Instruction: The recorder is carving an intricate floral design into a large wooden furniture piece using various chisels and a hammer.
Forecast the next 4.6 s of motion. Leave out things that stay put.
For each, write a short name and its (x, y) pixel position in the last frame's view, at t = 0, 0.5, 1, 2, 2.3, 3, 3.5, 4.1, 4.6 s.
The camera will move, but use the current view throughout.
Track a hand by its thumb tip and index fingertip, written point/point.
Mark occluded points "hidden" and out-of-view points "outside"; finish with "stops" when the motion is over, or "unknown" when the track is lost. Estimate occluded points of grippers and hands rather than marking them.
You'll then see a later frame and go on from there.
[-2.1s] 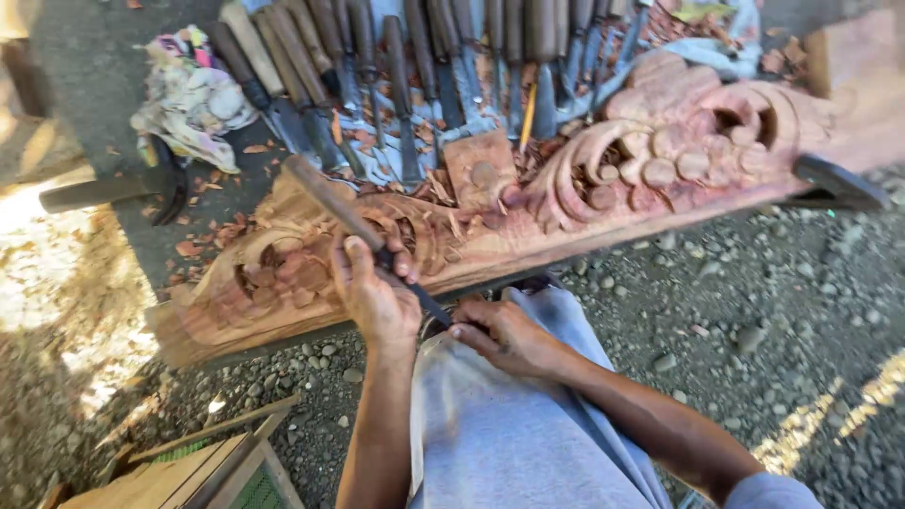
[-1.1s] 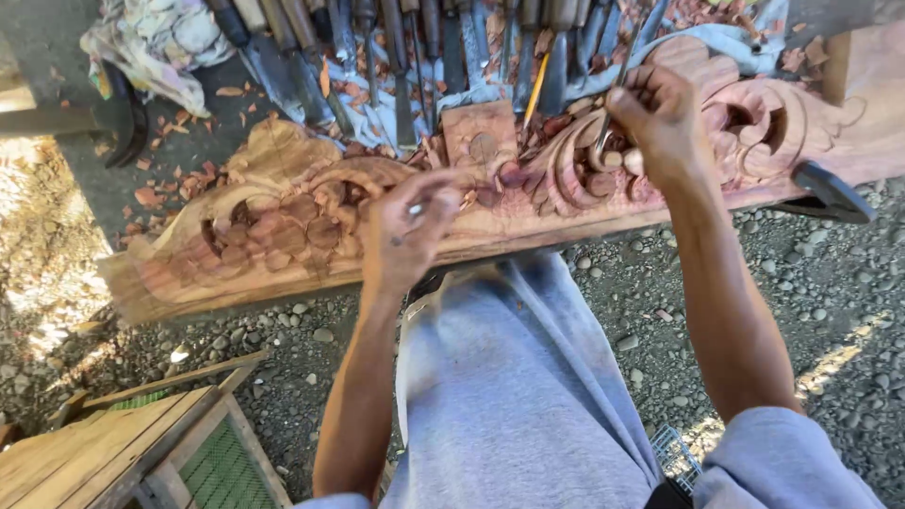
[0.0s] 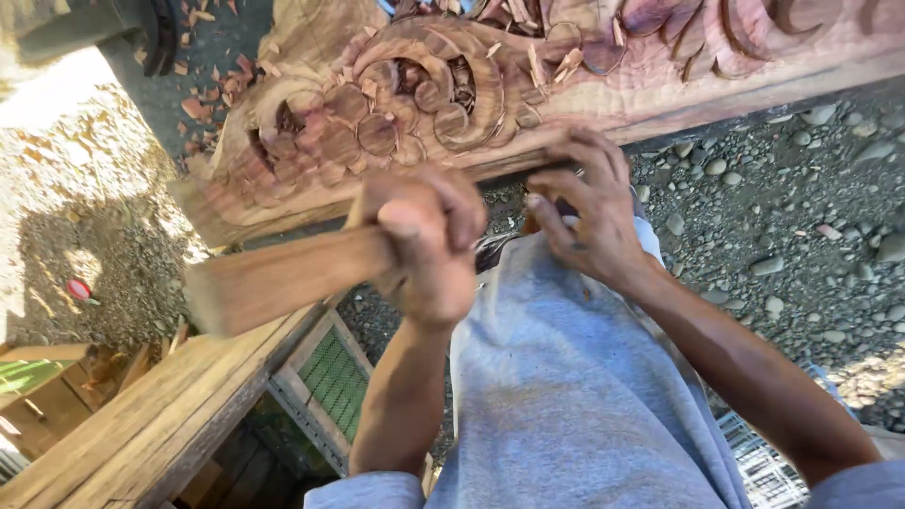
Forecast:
thin gouge with light metal-capped handle: (375, 252) (537, 115) (547, 108) (484, 144) (466, 154) (658, 84) (635, 87) (606, 91) (571, 144)
left hand: (412, 226)/(434, 211) (501, 94)/(510, 116) (504, 87)/(510, 114) (432, 133)/(479, 132) (444, 144)/(486, 147) (624, 126)/(595, 123) (530, 199)/(520, 205) (602, 154)/(562, 158) (575, 166)/(549, 185)
right hand: (529, 208)/(537, 168) (692, 119)/(701, 110) (689, 81)/(700, 69) (343, 272)/(275, 204) outside outside outside outside/(752, 4) outside

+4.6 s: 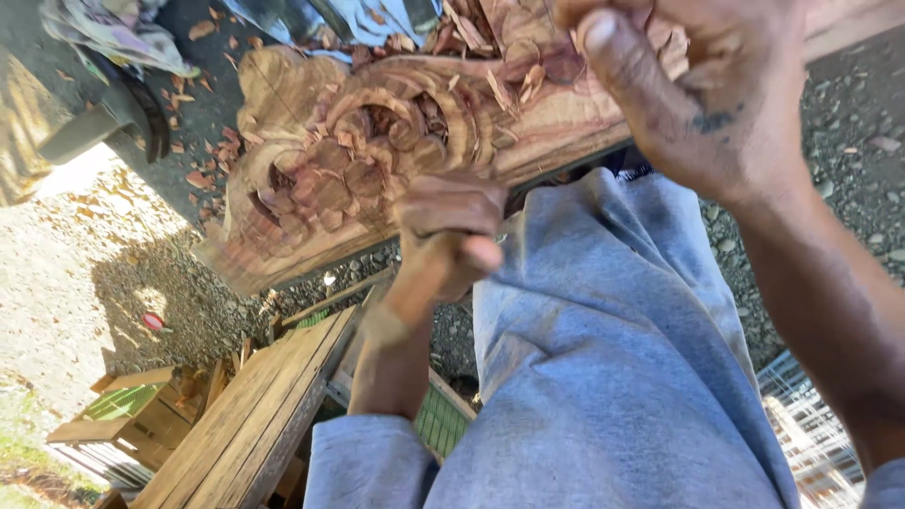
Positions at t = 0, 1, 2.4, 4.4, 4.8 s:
thin gouge with light metal-capped handle: (424, 276) (395, 268) (349, 274) hidden hidden
wide flat chisel with dark handle: hidden hidden (351, 31) (413, 108) (528, 371)
left hand: (473, 249)/(474, 245) (444, 260)/(449, 218) (368, 270)/(335, 224) (530, 260)/(502, 223) (543, 493)/(560, 352)
right hand: (614, 44)/(597, 48) (598, 6)/(593, 30) (507, 240)/(506, 184) (378, 69)/(366, 57) (522, 338)/(545, 316)

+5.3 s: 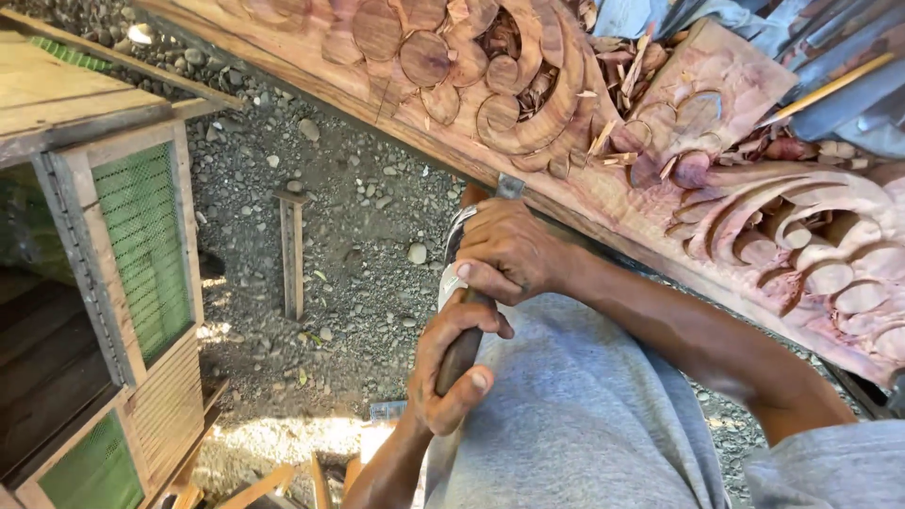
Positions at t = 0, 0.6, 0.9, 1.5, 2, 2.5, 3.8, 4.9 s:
wide flat chisel with dark handle: (478, 294) (471, 283) (456, 254) (464, 266) (465, 270) (457, 259) (451, 262) (455, 267)
left hand: (488, 382)/(497, 329) (469, 359)/(488, 317) (441, 335)/(461, 298) (454, 348)/(472, 308) (457, 349)/(478, 309) (438, 339)/(466, 301) (435, 353)/(464, 316) (446, 345)/(470, 311)
right hand: (463, 271)/(480, 269) (459, 265)/(481, 264) (450, 248)/(469, 245) (455, 256)/(478, 253) (465, 248)/(486, 249) (462, 255)/(482, 251) (458, 242)/(470, 238) (447, 254)/(472, 253)

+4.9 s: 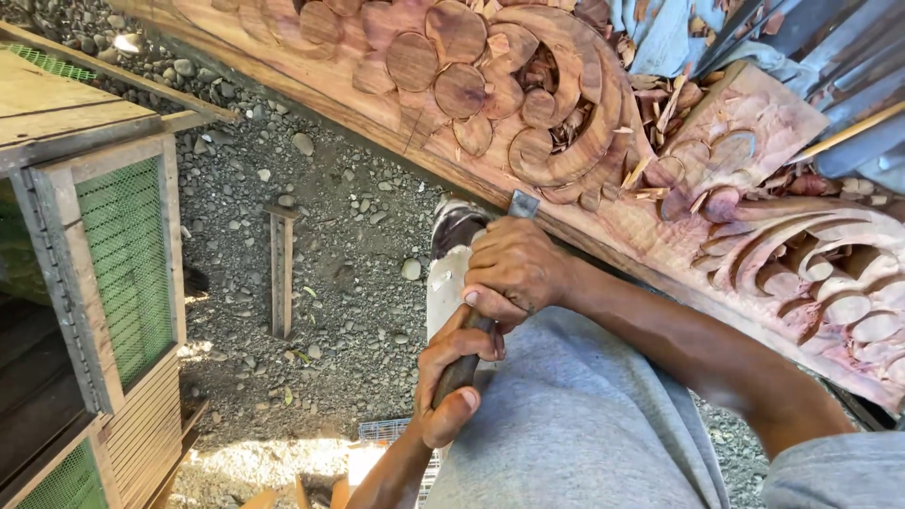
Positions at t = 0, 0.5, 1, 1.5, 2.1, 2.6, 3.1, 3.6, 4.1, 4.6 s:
wide flat chisel with dark handle: (481, 311) (471, 293) (486, 325) (480, 301) (484, 330) (491, 309) (553, 410) (476, 332) (471, 306) (456, 296)
left hand: (475, 393)/(494, 354) (459, 383)/(485, 341) (485, 413)/(504, 370) (473, 389)/(491, 350) (489, 416)/(503, 371) (507, 398)/(517, 358) (535, 484)/(561, 455) (469, 427)/(495, 365) (447, 397)/(481, 346) (421, 382)/(460, 337)
right hand: (468, 294)/(491, 291) (464, 277)/(485, 272) (475, 303)/(496, 301) (467, 285)/(485, 278) (474, 309)/(490, 303) (473, 303)/(492, 291) (541, 396)/(558, 390) (470, 305)/(490, 304) (464, 287)/(483, 286) (463, 275)/(475, 279)

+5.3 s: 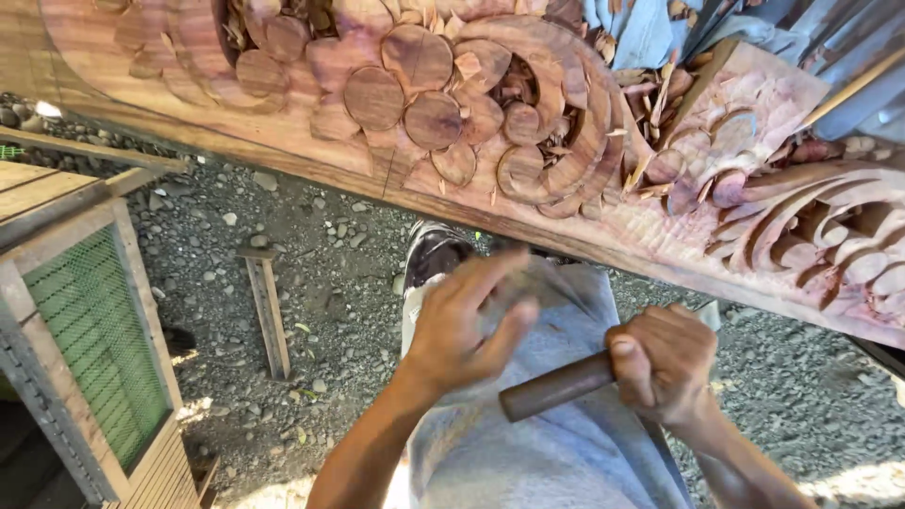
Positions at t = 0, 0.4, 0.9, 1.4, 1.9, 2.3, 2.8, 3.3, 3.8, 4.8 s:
wide flat chisel with dark handle: (605, 368) (618, 366) (603, 338) (530, 334) (566, 287) (633, 284) (819, 112) (862, 67) stops
left hand: (527, 304)/(522, 247) (537, 256)/(539, 206) (551, 272)/(542, 221) (515, 268)/(516, 222) (503, 265)/(529, 221) (542, 261)/(554, 213) (634, 265)/(634, 213) outside outside (400, 10)/outside
right hand: (622, 332)/(617, 352) (642, 333)/(639, 353) (641, 348)/(631, 356) (536, 395)/(548, 396) (554, 377)/(560, 354) (654, 371)/(665, 338) outside outside outside outside

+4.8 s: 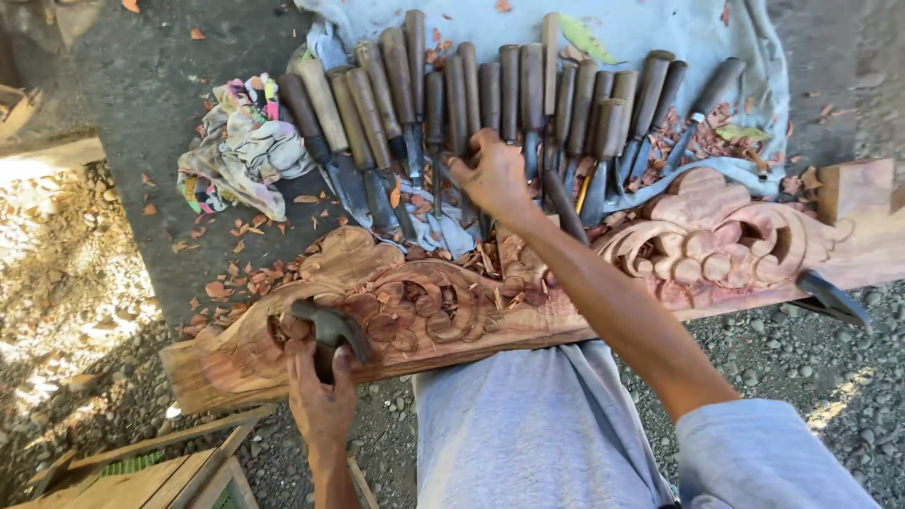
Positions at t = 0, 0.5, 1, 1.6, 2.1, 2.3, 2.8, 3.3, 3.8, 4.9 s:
thin gouge with light metal-capped handle: (549, 102) (552, 126) (507, 269) (447, 350) hidden hidden hidden hidden hidden (498, 333)
claw hammer: (328, 339) (324, 334) (358, 485) outside outside outside (434, 506) (434, 508) (439, 508) (414, 501)
left hand: (339, 347)/(316, 339) (335, 343)/(315, 331) (366, 499)/(360, 466) outside outside outside (445, 493)/(441, 500) (455, 494)/(455, 504) (463, 493)/(464, 497) (431, 494)/(432, 490)
right hand: (459, 159)/(477, 148) (523, 149)/(547, 138) (481, 286)/(489, 278) (439, 375)/(445, 352) (440, 391)/(426, 368) (439, 394)/(423, 370) (440, 410)/(426, 382) (444, 426)/(430, 396) (438, 426)/(423, 396) (484, 355)/(482, 338)

